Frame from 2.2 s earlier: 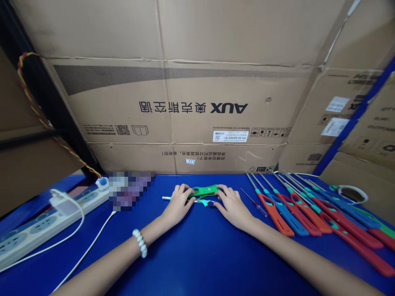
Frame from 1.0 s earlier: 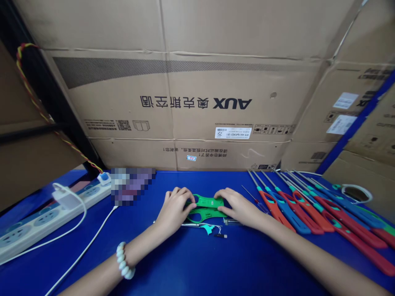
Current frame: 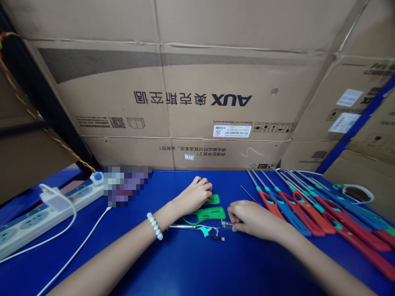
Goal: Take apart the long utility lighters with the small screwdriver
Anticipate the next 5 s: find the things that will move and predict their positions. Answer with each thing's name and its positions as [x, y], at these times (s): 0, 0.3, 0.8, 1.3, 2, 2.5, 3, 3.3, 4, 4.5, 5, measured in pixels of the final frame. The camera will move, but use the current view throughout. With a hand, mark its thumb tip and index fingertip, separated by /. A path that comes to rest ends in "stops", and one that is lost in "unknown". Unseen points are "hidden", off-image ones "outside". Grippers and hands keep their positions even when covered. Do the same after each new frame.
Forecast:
green lighter casing half (cover): [210, 200] [210, 200] [200, 199] stops
small clear gas reservoir: [229, 224] [229, 223] [231, 223] [222, 221] [214, 214] [213, 212] [213, 209] [213, 212] [208, 216] [210, 223] [217, 203]
left hand: [211, 197]/[208, 203] [212, 198]/[209, 204] [205, 192]/[202, 196] [200, 200]/[200, 203] [203, 207]/[200, 208] [202, 206]/[201, 206] [203, 206]/[199, 209] [205, 208]/[202, 210] [206, 213]/[195, 215] [204, 219]/[193, 228] [204, 216]/[204, 221]
right hand: [235, 228]/[236, 225] [235, 228]/[237, 227] [237, 224]/[238, 223] [226, 224]/[227, 224] [218, 221]/[219, 220] [216, 218]/[216, 216] [216, 216]/[215, 214] [215, 217]/[216, 218] [212, 221]/[215, 225] [213, 227]/[218, 234] [221, 207]/[221, 211]

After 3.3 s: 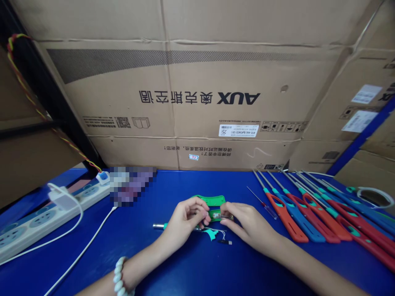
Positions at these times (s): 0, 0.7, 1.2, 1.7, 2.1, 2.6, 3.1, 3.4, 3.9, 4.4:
metal nozzle tube with igniter wires: [161, 225] [161, 225] [161, 225] [161, 225] [163, 225] [167, 225] [171, 220] stops
small clear gas reservoir: [222, 215] [217, 220] [218, 227] [225, 206] [225, 223] [229, 228] [230, 219] [229, 222] [229, 225] [229, 227]
teal plastic trigger: [212, 234] [212, 234] [212, 234] [212, 234] [212, 234] [213, 245] [214, 250] stops
left hand: [212, 210]/[208, 212] [213, 215]/[201, 217] [211, 222]/[199, 231] [210, 218]/[210, 223] [204, 221]/[210, 227] [215, 249]/[214, 243] [210, 232]/[212, 235] [211, 233]/[209, 237] [211, 227]/[209, 233] [208, 218]/[208, 225]
right hand: [222, 219]/[222, 221] [219, 223]/[221, 228] [220, 230]/[225, 238] [228, 209]/[228, 213] [226, 237]/[229, 231] [230, 238]/[239, 236] [225, 226]/[238, 228] [226, 226]/[236, 231] [231, 231]/[233, 235] [226, 239]/[232, 241]

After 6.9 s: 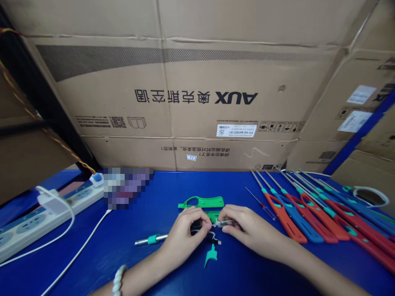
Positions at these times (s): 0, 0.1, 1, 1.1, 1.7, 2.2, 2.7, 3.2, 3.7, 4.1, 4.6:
small clear gas reservoir: [225, 223] [225, 223] [225, 225] [224, 225] [224, 225] [224, 226] [223, 227] [223, 228] stops
right hand: [224, 227]/[223, 228] [224, 227]/[222, 227] [224, 230]/[222, 230] [225, 230]/[222, 230] [224, 228]/[221, 229] [224, 229]/[221, 230] [223, 231]/[221, 231] [223, 232]/[220, 233] [221, 232]/[221, 234] stops

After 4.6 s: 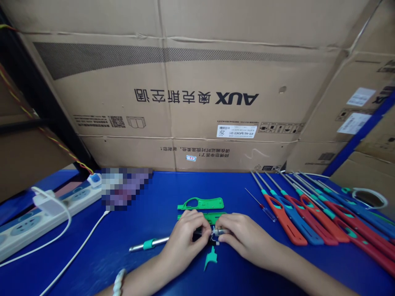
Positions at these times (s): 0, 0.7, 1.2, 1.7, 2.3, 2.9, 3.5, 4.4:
green lighter casing half (base): [210, 217] [210, 217] [210, 217] [210, 217] [205, 228] stops
metal nozzle tube with igniter wires: [159, 241] [159, 241] [158, 242] [173, 232] [176, 232] [181, 220] [181, 220] [182, 223]
small clear gas reservoir: [222, 232] [219, 229] [219, 228] [221, 227] [225, 223] [223, 221] stops
left hand: [210, 228]/[208, 238] [207, 227]/[206, 237] [209, 225]/[208, 235] [186, 229]/[190, 231] [184, 228]/[193, 233] [184, 216]/[190, 222] [184, 218]/[190, 222] [183, 223]/[190, 227]
right hand: [219, 235]/[220, 239] [218, 231]/[219, 236] [218, 231]/[219, 232] [219, 231]/[218, 231] [225, 224]/[224, 229] [222, 222]/[220, 222] stops

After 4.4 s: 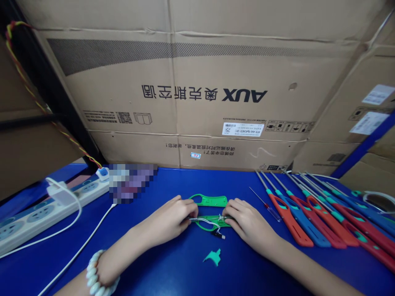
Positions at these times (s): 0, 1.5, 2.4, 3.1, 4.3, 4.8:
metal nozzle tube with igniter wires: [186, 219] [188, 219] [152, 217] [189, 220] [151, 220] [149, 216]
right hand: [227, 217]/[225, 221] [227, 218]/[226, 223] [227, 218]/[226, 223] [228, 218]/[226, 222] [227, 218]/[226, 222] [223, 224]/[216, 225]

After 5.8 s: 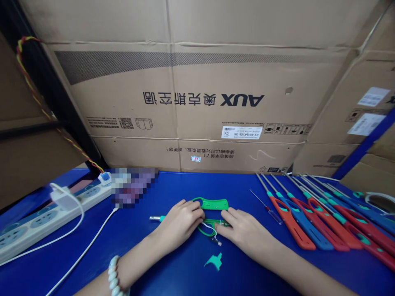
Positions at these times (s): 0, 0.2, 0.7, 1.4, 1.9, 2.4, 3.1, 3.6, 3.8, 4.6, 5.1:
metal nozzle tube with igniter wires: [160, 219] [158, 224] [154, 229] [157, 227] [168, 225] [167, 225] [167, 225] [168, 225] [171, 221] [176, 214] [168, 217]
left hand: [201, 218]/[202, 222] [202, 219]/[201, 224] [202, 223]/[196, 231] [204, 223]/[200, 229] [204, 220]/[201, 228] [203, 223]/[201, 230] [205, 225]/[201, 232] [204, 229]/[204, 233] [202, 228]/[205, 230] [205, 232]/[209, 220] [200, 225]/[208, 220]

